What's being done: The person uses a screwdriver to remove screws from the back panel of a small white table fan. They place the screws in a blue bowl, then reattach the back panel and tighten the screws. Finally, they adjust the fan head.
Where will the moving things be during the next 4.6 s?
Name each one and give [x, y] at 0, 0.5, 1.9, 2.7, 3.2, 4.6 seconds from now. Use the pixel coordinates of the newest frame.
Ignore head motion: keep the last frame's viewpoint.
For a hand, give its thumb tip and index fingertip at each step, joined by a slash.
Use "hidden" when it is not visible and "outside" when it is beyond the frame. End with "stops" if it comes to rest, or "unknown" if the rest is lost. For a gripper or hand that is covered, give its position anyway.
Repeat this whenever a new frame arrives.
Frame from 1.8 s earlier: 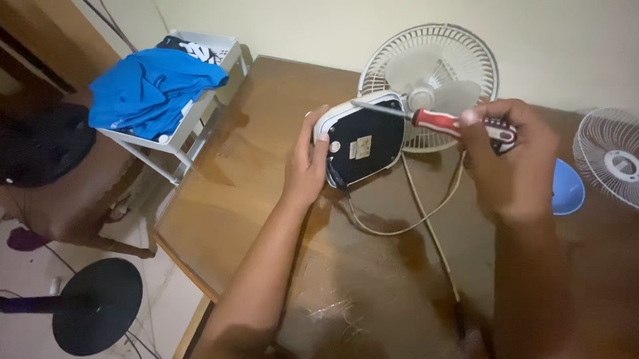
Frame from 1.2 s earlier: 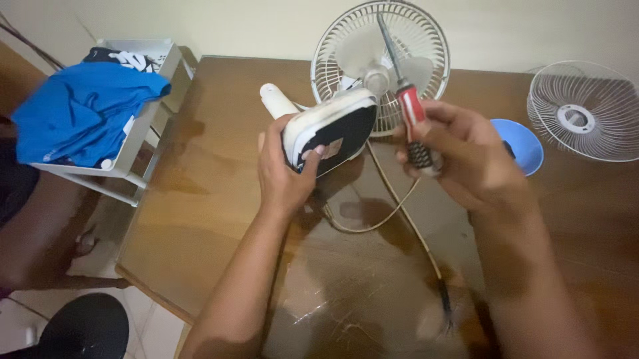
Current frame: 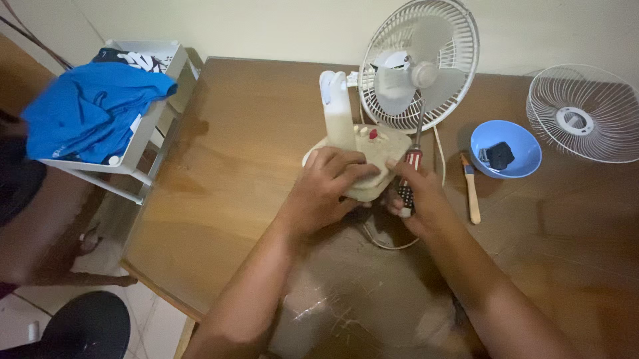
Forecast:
cream fan base with neck and buttons: [359, 156] [352, 156] [344, 156] [343, 157] [341, 158] [345, 168]
screwdriver with stars-and-stripes handle: [413, 157] [403, 166] [411, 187] [403, 199] stops
white fan head with rear grille: [417, 68] [417, 68] [417, 68] [414, 73] [406, 77] [510, 38]
left hand: [358, 205]/[374, 170] [341, 157]/[316, 133] [331, 150]/[316, 125] [328, 151]/[317, 126] [327, 150]/[312, 128] [352, 135]/[344, 105]
right hand: [391, 164]/[390, 166] [376, 176]/[381, 176] [402, 190]/[415, 180] [461, 82]/[466, 85] [457, 97]/[452, 97] [630, 18]/outside

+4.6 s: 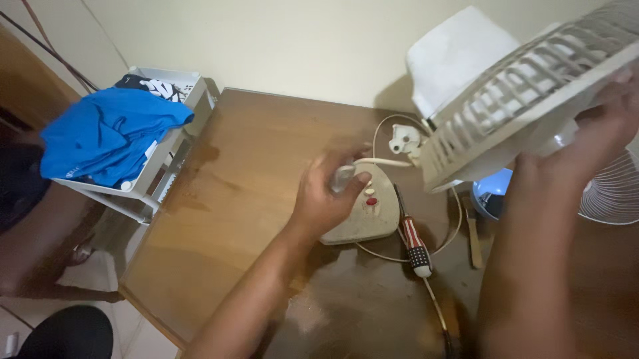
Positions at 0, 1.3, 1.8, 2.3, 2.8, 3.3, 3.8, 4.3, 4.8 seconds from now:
cream fan base with neck and buttons: [359, 206] [364, 214] [365, 214] [365, 221] [360, 224] [366, 220] [369, 217] [369, 213] [371, 211]
white fan head with rear grille: [519, 100] [449, 111] [443, 107] [444, 123] [433, 125] [438, 123] [470, 129] [476, 130] [479, 117]
left hand: [368, 175]/[361, 147] [353, 157]/[354, 150] [355, 157]/[352, 146] [355, 164]/[356, 156] [356, 164]/[359, 157] [362, 161]/[356, 154] [367, 161]/[358, 154] [366, 160]/[358, 149] [374, 176]/[361, 155]
right hand: [629, 87]/[600, 58] [542, 53]/[516, 48] [567, 53]/[528, 33] [588, 26]/[516, 43] [588, 12]/[551, 39] [609, 21]/outside [543, 76]/[521, 68] [578, 78]/[540, 70] [579, 85]/[548, 82]

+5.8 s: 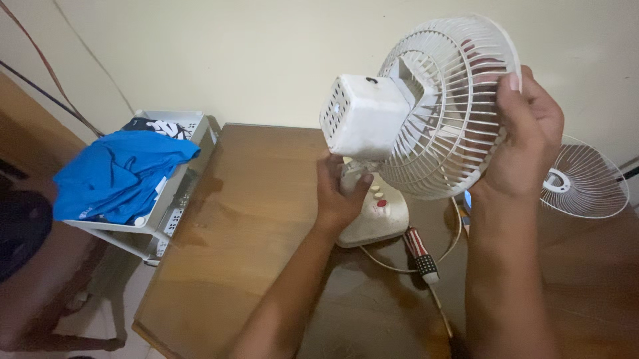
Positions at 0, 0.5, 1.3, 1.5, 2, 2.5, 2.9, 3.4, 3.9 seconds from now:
cream fan base with neck and buttons: [372, 210] [370, 207] [372, 206] [372, 206] [370, 206] [361, 204] [361, 204] [354, 204] [354, 204]
white fan head with rear grille: [431, 110] [426, 106] [356, 105] [345, 105] [316, 115] [296, 112] [282, 123] [300, 114] [308, 113]
left hand: [367, 175]/[343, 153] [364, 180]/[339, 153] [365, 177]/[355, 167] [365, 178]/[354, 168] [360, 176]/[342, 172] [353, 181]/[332, 165] [350, 182]/[332, 163] [312, 182]/[317, 165] [307, 171]/[252, 136]
right hand: [506, 77]/[481, 73] [498, 80]/[472, 81] [387, 80]/[373, 87] [361, 77]/[347, 80] [314, 83]/[309, 82] [281, 82]/[279, 75] [260, 104]/[265, 95] [287, 86]/[286, 79] [310, 92]/[302, 84]

